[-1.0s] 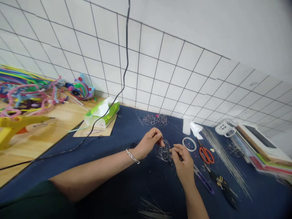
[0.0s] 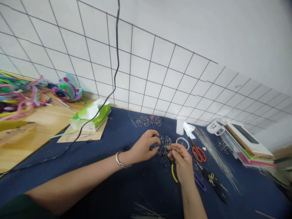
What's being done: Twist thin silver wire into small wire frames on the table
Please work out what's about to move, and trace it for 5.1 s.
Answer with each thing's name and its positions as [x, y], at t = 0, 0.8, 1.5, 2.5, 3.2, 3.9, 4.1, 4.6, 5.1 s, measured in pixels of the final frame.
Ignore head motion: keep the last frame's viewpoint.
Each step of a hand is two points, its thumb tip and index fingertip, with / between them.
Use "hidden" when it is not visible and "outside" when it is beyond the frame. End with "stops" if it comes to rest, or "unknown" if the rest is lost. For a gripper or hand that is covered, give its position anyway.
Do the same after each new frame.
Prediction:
left hand: [157, 147]/[160, 145] [157, 147]/[158, 147] [158, 146]/[156, 141] [158, 147]/[162, 147] [161, 151]/[161, 154] [161, 151]/[161, 153] [160, 151]/[161, 151] [157, 148]/[159, 148] [156, 145]/[158, 142]
right hand: [174, 150]/[173, 145] [177, 148]/[175, 144] [172, 152]/[171, 152] [170, 153]/[171, 149] [166, 156]/[167, 149] [165, 155]/[164, 155] [170, 152]/[169, 151] [179, 150]/[176, 151] [178, 151]/[176, 150]

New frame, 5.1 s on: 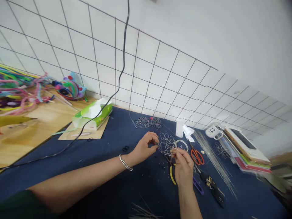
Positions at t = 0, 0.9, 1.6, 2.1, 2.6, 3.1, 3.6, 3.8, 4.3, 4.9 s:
looped silver wire frame: [166, 144] [166, 144] [165, 141] [162, 144] [161, 149] [159, 152] [162, 148] [162, 147] [162, 146] [166, 147]
left hand: [156, 146]/[158, 143] [158, 150]/[160, 144] [155, 145]/[160, 143] [151, 147]/[154, 146] [154, 147]/[156, 148] [153, 149]/[154, 150] [155, 145]/[156, 147] [153, 145]/[155, 147] [153, 145]/[155, 146] [158, 143]/[159, 145]
right hand: [178, 153]/[175, 151] [176, 154]/[173, 153] [173, 153]/[169, 151] [168, 154]/[165, 154] [170, 153]/[166, 153] [169, 153]/[165, 154] [172, 154]/[168, 155] [169, 157]/[167, 158] [167, 157]/[164, 159] [177, 155]/[173, 155]

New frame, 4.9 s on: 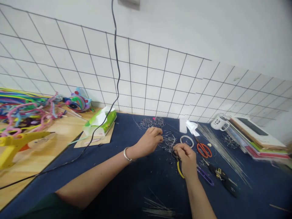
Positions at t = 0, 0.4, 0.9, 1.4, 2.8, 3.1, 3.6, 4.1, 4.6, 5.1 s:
looped silver wire frame: [168, 142] [165, 140] [167, 141] [165, 139] [165, 149] [164, 152] [163, 160] [165, 160] [162, 151] [161, 149]
left hand: [160, 140]/[162, 141] [157, 138]/[160, 139] [160, 137]/[160, 141] [160, 135]/[159, 140] [163, 141]/[165, 143] [164, 152]/[170, 149] [165, 147]/[166, 149] [164, 150]/[166, 150] [161, 141]/[160, 142] [160, 139]/[158, 140]
right hand: [179, 148]/[176, 149] [173, 153]/[171, 154] [180, 148]/[178, 149] [177, 147]/[176, 148] [172, 150]/[172, 151] [168, 153]/[168, 154] [171, 150]/[169, 148] [173, 149]/[171, 149] [175, 146]/[172, 148] [170, 151]/[169, 149]

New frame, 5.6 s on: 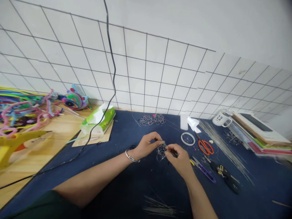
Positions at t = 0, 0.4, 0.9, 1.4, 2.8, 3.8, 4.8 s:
looped silver wire frame: [162, 151] [165, 152] [167, 154] [150, 123] [138, 118] [159, 154] [159, 163]
small black elastic band: hidden hidden hidden [119, 164] hidden hidden [166, 149]
left hand: [162, 141]/[161, 142] [162, 144]/[162, 145] [161, 149]/[163, 151] [145, 123]/[145, 125] [134, 117]/[137, 120] [157, 144]/[162, 148] [163, 148]/[165, 152]
right hand: [169, 153]/[167, 150] [173, 148]/[171, 148] [173, 146]/[171, 145] [171, 146]/[170, 145] [116, 166]/[114, 168] [175, 144]/[173, 143] [171, 151]/[167, 151]

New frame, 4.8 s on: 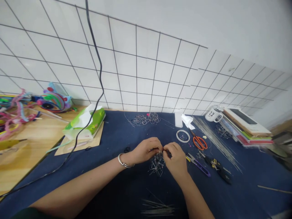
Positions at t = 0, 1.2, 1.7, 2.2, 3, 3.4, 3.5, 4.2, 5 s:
looped silver wire frame: [156, 164] [157, 160] [156, 158] [154, 154] [161, 154] [160, 155] [160, 155] [152, 158] [153, 159]
left hand: [160, 149]/[162, 153] [159, 151]/[160, 149] [156, 149]/[160, 149] [157, 145]/[156, 143] [156, 147]/[158, 146] [154, 152]/[158, 152] [154, 151]/[158, 151] [161, 146]/[157, 145] [161, 153]/[158, 149]
right hand: [168, 151]/[164, 151] [166, 151]/[164, 153] [165, 151]/[162, 153] [164, 149]/[164, 151] [164, 150]/[164, 153] [165, 151]/[165, 154] [166, 150]/[166, 154] [163, 152]/[161, 157] [159, 152]/[158, 155]

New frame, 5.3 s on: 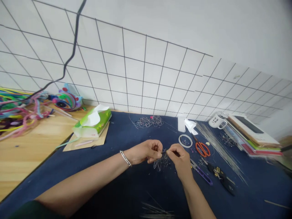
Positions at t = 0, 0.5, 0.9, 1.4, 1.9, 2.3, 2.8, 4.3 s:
looped silver wire frame: [161, 162] [160, 157] [164, 159] [163, 159] [153, 167] [155, 166] [154, 167] [159, 161]
left hand: [163, 156]/[161, 152] [160, 149]/[160, 150] [165, 162]/[162, 163] [165, 151]/[169, 153] [162, 148]/[165, 151] [162, 154]/[161, 154] [160, 158]/[159, 157] [158, 157]/[156, 159]
right hand: [170, 151]/[170, 155] [167, 152]/[168, 155] [170, 150]/[170, 154] [172, 151]/[170, 152] [164, 155]/[162, 156] [164, 155]/[162, 156] [163, 154]/[161, 157] [165, 157]/[162, 159]

